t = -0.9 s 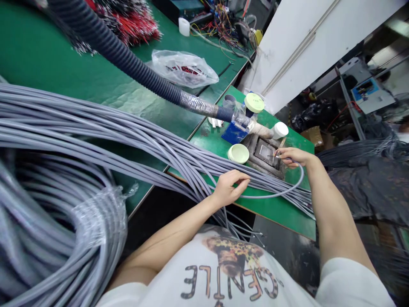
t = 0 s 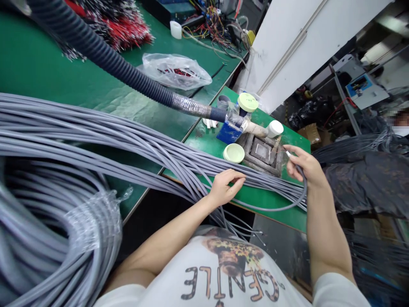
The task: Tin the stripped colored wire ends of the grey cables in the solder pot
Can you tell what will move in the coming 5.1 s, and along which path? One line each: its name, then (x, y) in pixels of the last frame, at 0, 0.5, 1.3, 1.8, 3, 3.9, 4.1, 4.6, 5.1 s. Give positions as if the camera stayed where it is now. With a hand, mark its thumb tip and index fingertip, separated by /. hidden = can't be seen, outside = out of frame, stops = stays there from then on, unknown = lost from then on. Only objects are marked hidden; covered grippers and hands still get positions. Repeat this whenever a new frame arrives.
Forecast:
grey cable with stripped colored wire ends: (304, 181) (273, 210) (268, 216) (270, 204) (264, 189) (269, 179) (269, 179) (277, 174) (285, 173)
left hand: (243, 180)/(246, 179) (265, 189)/(264, 177) (268, 185)/(263, 194) (261, 184)/(262, 183) (240, 166)/(239, 164) (221, 157)/(222, 156) stops
right hand: (288, 156)/(283, 148) (271, 189)/(265, 171) (268, 196)/(267, 180) (268, 184)/(265, 170) (247, 168)/(242, 159) (240, 151)/(237, 147) (239, 151)/(236, 147) (254, 147)/(250, 142) (270, 148)/(267, 145)

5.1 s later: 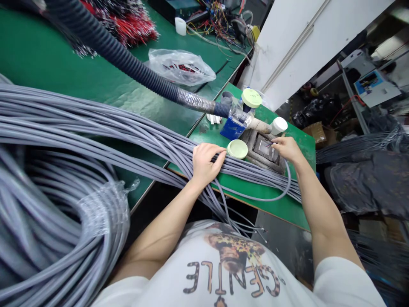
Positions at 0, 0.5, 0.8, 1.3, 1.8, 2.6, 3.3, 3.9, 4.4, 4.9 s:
grey cable with stripped colored wire ends: (288, 171) (287, 170) (286, 170) (293, 202) (272, 217) (270, 216) (269, 215) (274, 215) hidden hidden
left hand: (225, 153)/(226, 152) (226, 153)/(226, 152) (226, 153)/(226, 152) (240, 167)/(242, 166) (270, 202)/(271, 205) (268, 201)/(270, 203) (267, 197)/(268, 199) (272, 210)/(284, 208) (269, 186)/(271, 181) (277, 211)/(276, 210)
right hand: (274, 145)/(271, 142) (271, 146)/(269, 143) (270, 146)/(268, 143) (285, 180)/(283, 175) (261, 209)/(262, 208) (261, 207)/(261, 207) (261, 205)/(259, 206) (264, 211)/(265, 216) (289, 260)/(292, 275) (348, 222)/(337, 205)

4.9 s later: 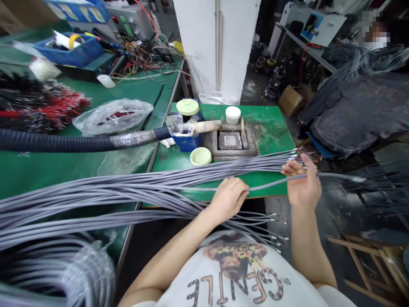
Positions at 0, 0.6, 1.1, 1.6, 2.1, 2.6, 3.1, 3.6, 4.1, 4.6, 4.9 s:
grey cable with stripped colored wire ends: (297, 177) (240, 194) (239, 195) (241, 183) (238, 170) (238, 168) (255, 159) (256, 160) (244, 162) (239, 170) (240, 166)
left hand: (247, 193)/(249, 191) (233, 185)/(233, 187) (222, 175)/(223, 179) (225, 177)/(226, 179) (212, 177)/(214, 178) stops
right hand: (310, 168)/(299, 157) (235, 197)/(237, 202) (239, 192)/(236, 198) (231, 180)/(229, 174) (206, 150)/(214, 155) (204, 150)/(208, 154) (236, 134)/(239, 138) (237, 137)/(239, 140) (217, 138)/(226, 142) (204, 150)/(208, 154) (209, 144)/(216, 149)

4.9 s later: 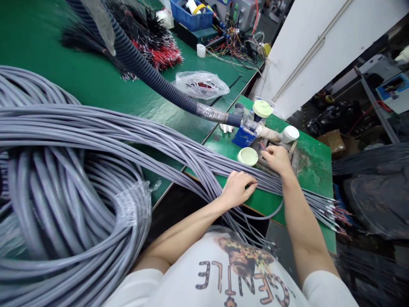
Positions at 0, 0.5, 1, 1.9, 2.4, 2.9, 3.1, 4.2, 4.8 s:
grey cable with stripped colored wire ends: (282, 189) (290, 189) (289, 190) (278, 198) (278, 201) (277, 202) (273, 200) (300, 159) (284, 156)
left hand: (257, 185)/(257, 186) (256, 184)/(257, 187) (257, 184)/(257, 186) (263, 178)/(266, 182) (272, 190)/(275, 187) (271, 191)/(272, 191) (266, 184)/(267, 182) (239, 167)/(242, 167) (240, 167)/(242, 167)
right hand: (264, 152)/(266, 159) (285, 156)/(284, 159) (284, 156)/(283, 160) (269, 195)/(268, 185) (276, 191)/(278, 180) (277, 186)/(274, 184) (283, 188)/(283, 181) (274, 140)/(269, 143) (259, 140)/(256, 143)

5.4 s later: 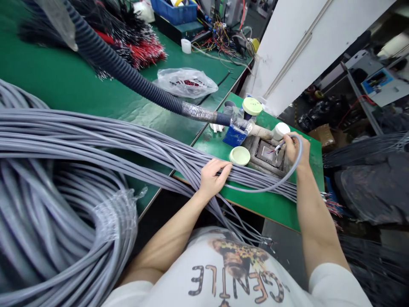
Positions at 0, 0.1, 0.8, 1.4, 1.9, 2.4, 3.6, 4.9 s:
grey cable with stripped colored wire ends: (294, 148) (298, 147) (294, 149) (269, 218) (270, 221) (268, 218) hidden hidden
left hand: (230, 168)/(233, 166) (230, 167)/(233, 166) (231, 167)/(233, 166) (262, 194)/(266, 203) (263, 198)/(265, 209) (262, 197)/(264, 204) (275, 194)/(275, 190) (274, 200)/(272, 199)

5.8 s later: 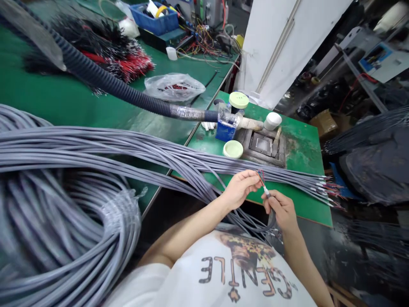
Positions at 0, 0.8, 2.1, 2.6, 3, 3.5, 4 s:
grey cable with stripped colored wire ends: (272, 207) (272, 206) (271, 185) (269, 183) (281, 181) stops
left hand: (261, 178)/(259, 182) (261, 179)/(258, 179) (240, 172)/(243, 172) stops
right hand: (269, 198)/(262, 199) (268, 197)/(261, 196) (240, 145)/(245, 152) (237, 145)/(240, 149) (272, 141)/(272, 145) (269, 144)/(270, 147) (269, 145)/(269, 148)

